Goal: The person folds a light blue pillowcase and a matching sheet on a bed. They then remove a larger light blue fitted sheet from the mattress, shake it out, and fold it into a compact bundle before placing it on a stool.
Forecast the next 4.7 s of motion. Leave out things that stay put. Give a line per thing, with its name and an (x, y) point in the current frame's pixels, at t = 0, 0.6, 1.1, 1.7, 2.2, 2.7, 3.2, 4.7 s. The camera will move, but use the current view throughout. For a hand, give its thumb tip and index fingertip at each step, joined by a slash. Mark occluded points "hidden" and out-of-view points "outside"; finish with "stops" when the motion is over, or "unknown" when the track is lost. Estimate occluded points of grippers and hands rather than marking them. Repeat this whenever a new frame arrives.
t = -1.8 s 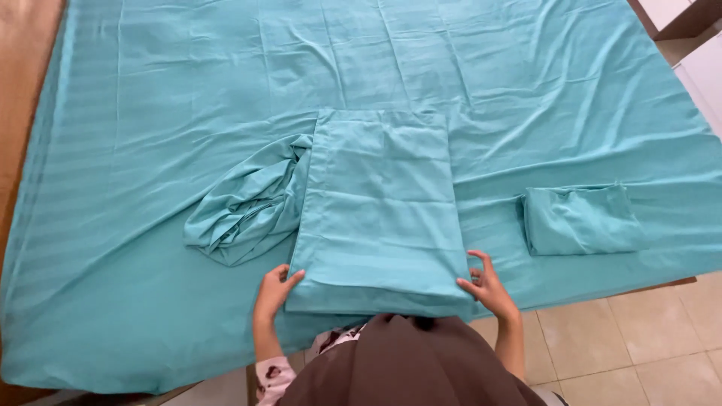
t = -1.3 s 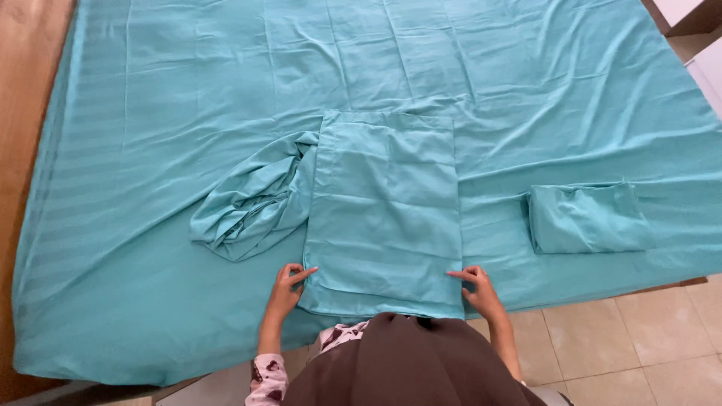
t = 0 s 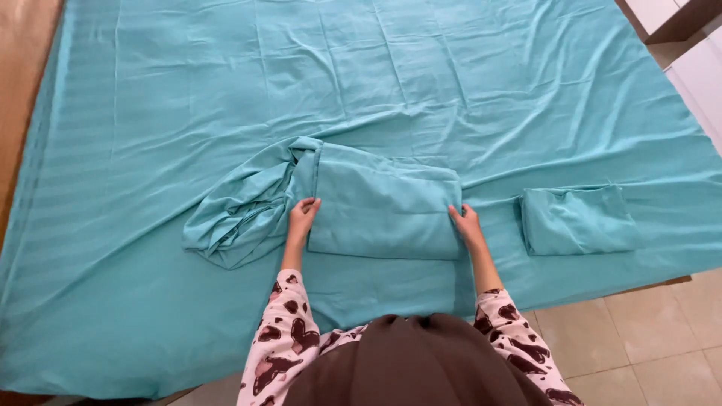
light blue folded pillowcase: (386, 206) (393, 205) (383, 209) (385, 208) (390, 207) (386, 207) (387, 204) (420, 239)
left hand: (319, 200)/(314, 197) (327, 184)/(326, 164) (324, 216)/(301, 201) (316, 239)/(308, 240) (314, 244)/(307, 243) (389, 259)/(388, 236) (335, 254)/(326, 225) (321, 199)/(317, 191)
right hand: (448, 206)/(452, 204) (461, 182)/(468, 166) (443, 208)/(463, 191) (456, 250)/(473, 238) (467, 255)/(473, 247) (395, 259)/(405, 234) (440, 260)/(449, 236) (550, 214)/(555, 212)

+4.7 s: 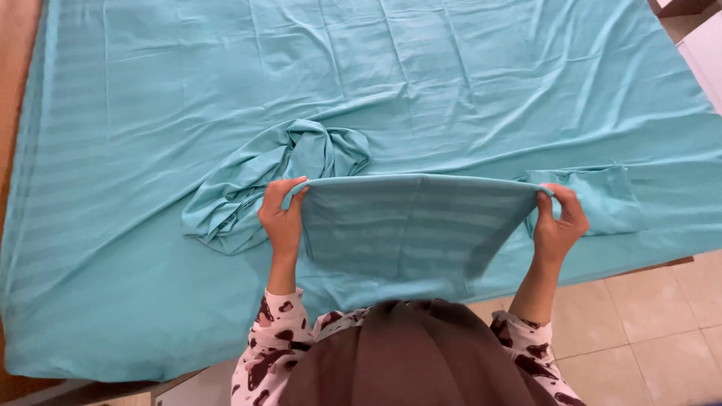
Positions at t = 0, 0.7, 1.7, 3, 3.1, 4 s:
left hand: (307, 186)/(301, 179) (364, 234)/(363, 226) (382, 177)/(374, 166) (343, 269)/(344, 259) (346, 277)/(338, 269) (388, 220)/(375, 203)
right hand: (542, 190)/(547, 188) (459, 266)/(470, 258) (412, 271)/(420, 254) (468, 269)/(465, 263) (461, 278)/(462, 274) (425, 222)/(435, 207)

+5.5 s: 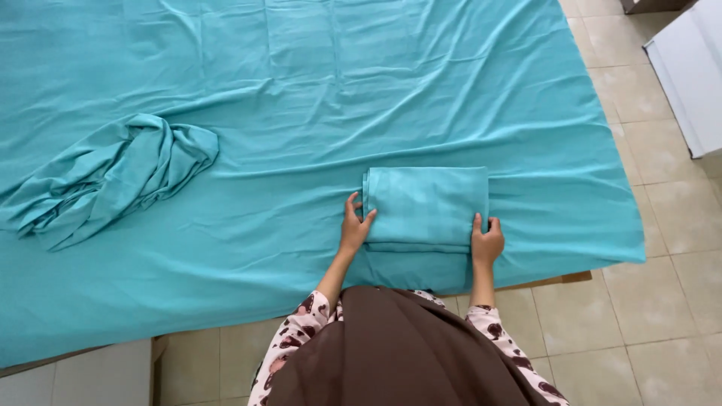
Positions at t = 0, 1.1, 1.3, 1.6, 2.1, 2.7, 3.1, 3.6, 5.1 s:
light blue folded pillowcase: (424, 206) (438, 93) stops
crumpled light blue pillowcase: (111, 178) (111, 178) (111, 178) (111, 178) (111, 178) (55, 13) outside (88, 20) outside
left hand: (375, 213)/(354, 195) (422, 210)/(414, 184) (421, 209)/(413, 183) (418, 218)/(413, 192) (262, 143)/(249, 117) (261, 169)/(267, 158) (184, 123)/(167, 109) (195, 170)/(192, 154) (154, 123)/(142, 113)
right hand: (478, 214)/(487, 221) (441, 198)/(458, 181) (440, 197)/(457, 182) (454, 199)/(472, 184) (333, 131)/(343, 110) (322, 126)/(322, 110) (256, 123)/(267, 100) (347, 112)/(355, 100) (323, 153)/(310, 144)

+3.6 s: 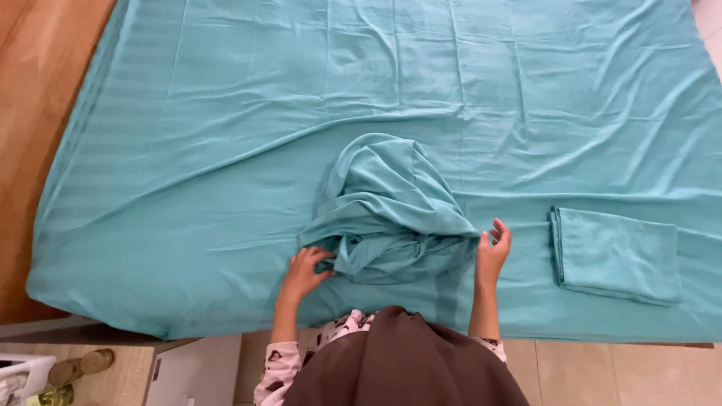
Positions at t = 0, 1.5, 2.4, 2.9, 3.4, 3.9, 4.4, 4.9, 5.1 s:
crumpled light blue pillowcase: (386, 214) (398, 235) (396, 203) (366, 210) (379, 212) (397, 209) (391, 205) (388, 188) (391, 189)
left hand: (330, 269)/(330, 254) (308, 225)/(298, 215) (275, 183)/(270, 183) (375, 265)/(365, 244) (311, 212)/(317, 209) (332, 225)/(322, 214) (344, 235)/(338, 225) (355, 237)/(347, 210) (323, 221)/(326, 217)
right hand: (488, 230)/(497, 220) (520, 313)/(508, 304) (589, 254)/(576, 248) (492, 241)/(508, 227) (549, 263)/(559, 252) (419, 301)/(423, 269) (525, 229)/(507, 229) (482, 240)/(494, 221) (495, 231)/(498, 219)

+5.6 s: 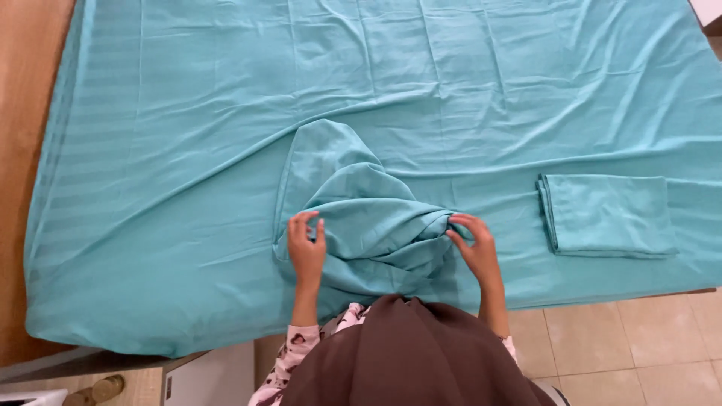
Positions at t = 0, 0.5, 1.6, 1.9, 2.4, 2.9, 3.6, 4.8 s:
crumpled light blue pillowcase: (355, 214) (355, 212) (358, 211) (365, 212) (360, 216) (334, 224) (389, 215) (368, 232)
left hand: (320, 221)/(316, 214) (366, 256)/(359, 234) (345, 194)/(347, 190) (382, 234)/(351, 217) (361, 250)/(359, 234) (256, 273)/(263, 262) (364, 227)/(371, 224) (281, 208)/(281, 205)
right hand: (447, 232)/(452, 218) (410, 243)/(413, 238) (381, 257)/(392, 245) (418, 230)/(429, 224) (401, 243)/(400, 213) (357, 242)/(356, 227) (495, 227)/(517, 205) (427, 221)/(421, 219)

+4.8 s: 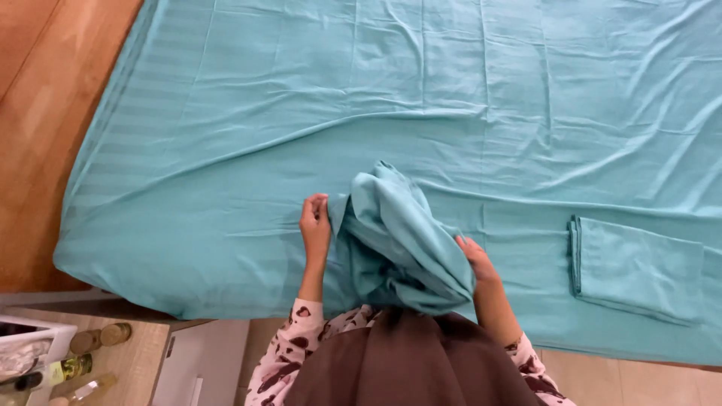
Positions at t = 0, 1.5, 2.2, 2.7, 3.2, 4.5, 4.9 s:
crumpled light blue pillowcase: (400, 239) (421, 227) (430, 245) (419, 236) (408, 249) (419, 239) (399, 242)
left hand: (324, 200)/(324, 197) (351, 228)/(330, 208) (418, 219)/(412, 193) (312, 182)/(310, 179) (351, 215)/(341, 211) (402, 278)/(397, 264) (414, 259)/(402, 223)
right hand: (460, 240)/(453, 238) (519, 247)/(544, 237) (443, 271)/(446, 261) (540, 265)/(547, 272) (485, 249)/(500, 232) (447, 254)/(448, 248) (473, 242)/(468, 240)

